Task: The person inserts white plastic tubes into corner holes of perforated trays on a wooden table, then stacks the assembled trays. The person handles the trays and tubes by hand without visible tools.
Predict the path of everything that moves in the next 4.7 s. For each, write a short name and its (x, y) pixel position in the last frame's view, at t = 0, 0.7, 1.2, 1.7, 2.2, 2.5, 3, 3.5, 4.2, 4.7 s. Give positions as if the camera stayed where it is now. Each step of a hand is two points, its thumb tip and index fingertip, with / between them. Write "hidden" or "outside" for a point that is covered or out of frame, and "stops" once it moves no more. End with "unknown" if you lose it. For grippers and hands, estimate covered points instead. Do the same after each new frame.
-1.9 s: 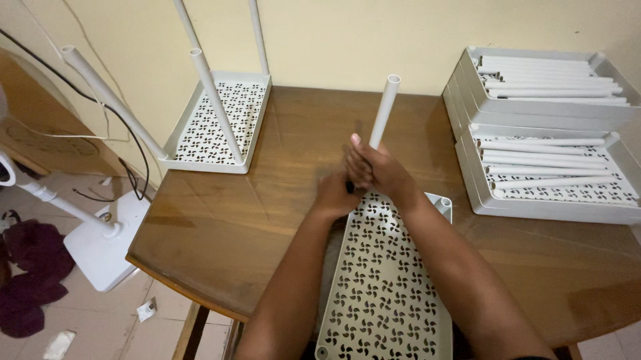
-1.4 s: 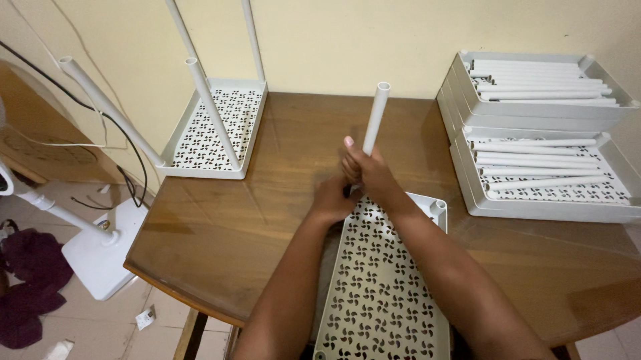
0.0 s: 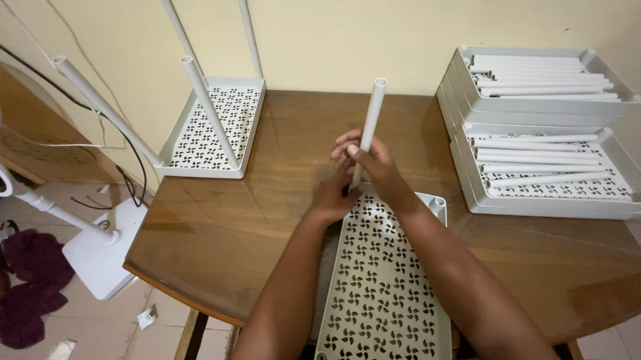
white plastic tube: (368, 135) (371, 135) (370, 137) (359, 140) (356, 143) (356, 142) (357, 145) (356, 138) stops
left hand: (363, 191)/(362, 182) (364, 189)/(361, 183) (373, 187)/(362, 168) (373, 165)/(367, 172) (371, 154)/(378, 143) (365, 167)/(363, 170) (364, 160)/(374, 169) (361, 160)/(365, 160) (360, 157)/(371, 156) (362, 162)/(364, 170)
right hand: (352, 147)/(340, 145) (366, 150)/(359, 141) (363, 150)/(358, 135) (359, 153)/(349, 139) (352, 156)/(350, 144) (349, 154)/(351, 148) (346, 155)/(359, 154) (357, 152)/(348, 134) (349, 155)/(349, 145) (356, 154)/(349, 138)

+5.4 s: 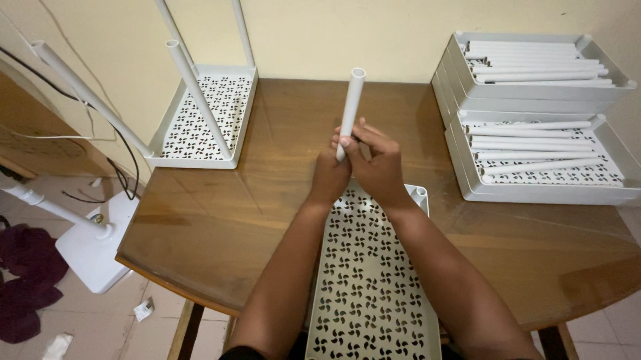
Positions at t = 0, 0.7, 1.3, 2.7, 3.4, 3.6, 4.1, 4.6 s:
left hand: (352, 143)/(359, 154) (365, 150)/(358, 148) (357, 147)/(358, 157) (351, 140)/(355, 151) (356, 145)/(356, 145) (357, 144)/(359, 151) (350, 149)/(358, 147) (364, 152)/(352, 143)
right hand: (341, 139)/(338, 129) (339, 140)/(336, 132) (337, 144)/(333, 132) (340, 141)/(332, 125) (336, 141)/(334, 127) (333, 143)/(333, 130) (330, 142)/(344, 137) (334, 135)/(352, 138)

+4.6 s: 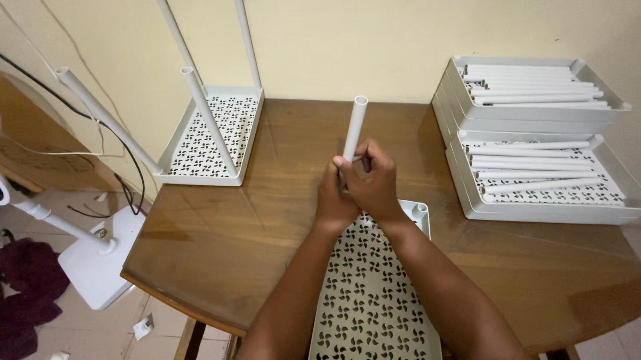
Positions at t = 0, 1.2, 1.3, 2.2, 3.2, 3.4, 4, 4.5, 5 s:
white plastic tube: (350, 148) (342, 150) (342, 149) (345, 156) (338, 151) (336, 152) (338, 155) (344, 156) (337, 150)
left hand: (365, 174)/(353, 165) (362, 179)/(351, 170) (365, 178)/(351, 168) (354, 177)/(353, 173) (352, 172)/(354, 176) (354, 178)/(344, 171) (354, 169)/(356, 177) (346, 170)/(357, 178) (342, 169)/(346, 169)
right hand: (336, 159)/(353, 162) (340, 165)/(335, 149) (340, 167)/(336, 150) (333, 168)/(346, 167) (335, 168)/(332, 153) (333, 167)/(330, 154) (332, 171)/(334, 156) (330, 166)/(347, 170) (338, 165)/(330, 150)

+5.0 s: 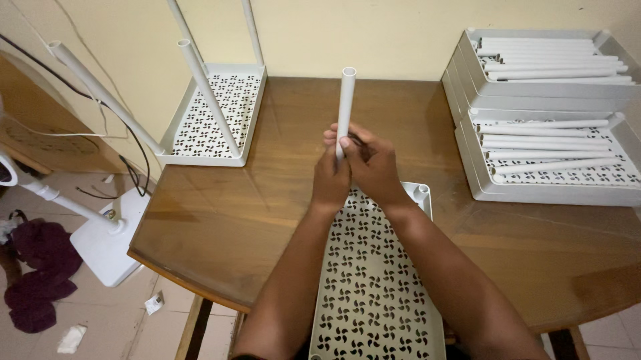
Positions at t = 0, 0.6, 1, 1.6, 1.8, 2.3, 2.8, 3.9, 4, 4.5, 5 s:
white plastic tube: (343, 125) (343, 128) (348, 132) (350, 132) (344, 128) (349, 129) (346, 128) (352, 129) (356, 129) (354, 117) (350, 126)
left hand: (347, 145)/(352, 145) (359, 152)/(363, 143) (356, 152)/(363, 152) (361, 145)/(366, 149) (354, 134)/(356, 138) (361, 149)/(361, 150) (354, 142)/(346, 146) (355, 152)/(356, 159) (356, 152)/(354, 148) (355, 162)/(354, 160) (348, 165)/(344, 146)
right hand: (343, 140)/(335, 124) (338, 143)/(340, 128) (338, 141)/(347, 142) (338, 144)/(350, 145) (341, 141)/(338, 114) (345, 139)/(341, 117) (346, 137)/(341, 118) (345, 137)/(349, 125) (349, 135)/(356, 128) (352, 133)/(354, 118) (343, 140)/(344, 127)

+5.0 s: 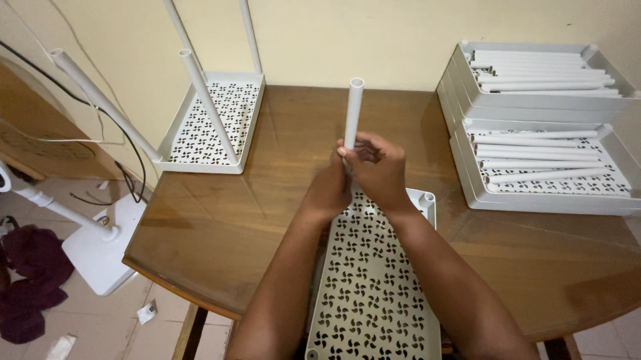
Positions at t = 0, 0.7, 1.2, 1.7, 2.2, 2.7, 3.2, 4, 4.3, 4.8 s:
white plastic tube: (351, 135) (364, 142) (410, 101) (554, 108) (558, 142) (556, 150) (545, 145) hidden hidden hidden
empty white perforated tray: (374, 268) (376, 268) (384, 265) (384, 259) (388, 257) (386, 255) (388, 256) (383, 243) (366, 220) (368, 222)
left hand: (348, 173)/(344, 154) (345, 184)/(348, 177) (354, 187)/(360, 177) (384, 204)/(383, 178) (397, 228)/(401, 214) (396, 227)/(401, 215) (399, 227)/(403, 214) (383, 203)/(375, 188) (373, 191)/(346, 172) (380, 201)/(356, 177)
right hand: (343, 149)/(345, 136) (344, 153)/(342, 147) (395, 120)/(387, 121) (535, 119)/(521, 108) (539, 146)/(531, 142) (538, 147)/(530, 143) (526, 136)/(544, 143) (391, 169)/(394, 154) (392, 181)/(389, 165) (438, 351)/(412, 314)

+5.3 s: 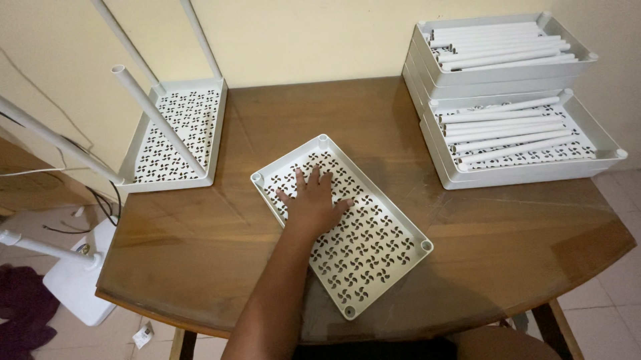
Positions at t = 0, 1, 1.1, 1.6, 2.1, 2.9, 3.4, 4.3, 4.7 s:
empty white perforated tray: (339, 219) (340, 211) (337, 201) (329, 192) (332, 189) (343, 185) (354, 189) (377, 206) (377, 206)
white perforated tray with tubes: (520, 138) (519, 142) (517, 137) (515, 136) (506, 139) (459, 151) (449, 149) (426, 153) (427, 154)
white perforated tray: hidden (522, 182) (522, 182) (520, 178) (512, 182) (467, 198) (459, 199) (498, 183) (470, 192)
left hand: (352, 204)/(327, 174) (361, 243)/(343, 183) (362, 226)/(332, 176) (355, 234)/(338, 182) (355, 248)/(359, 194) (321, 171)/(285, 152) (281, 179)/(282, 174) (351, 168)/(330, 146) (368, 184)/(340, 155)
right hand: outside (434, 166)/(452, 154) (435, 170)/(453, 157) (437, 174)/(449, 158) (431, 173)/(443, 158) (385, 186)/(394, 165) (371, 189)/(376, 171) (358, 203)/(364, 184) (527, 131)/(544, 134)

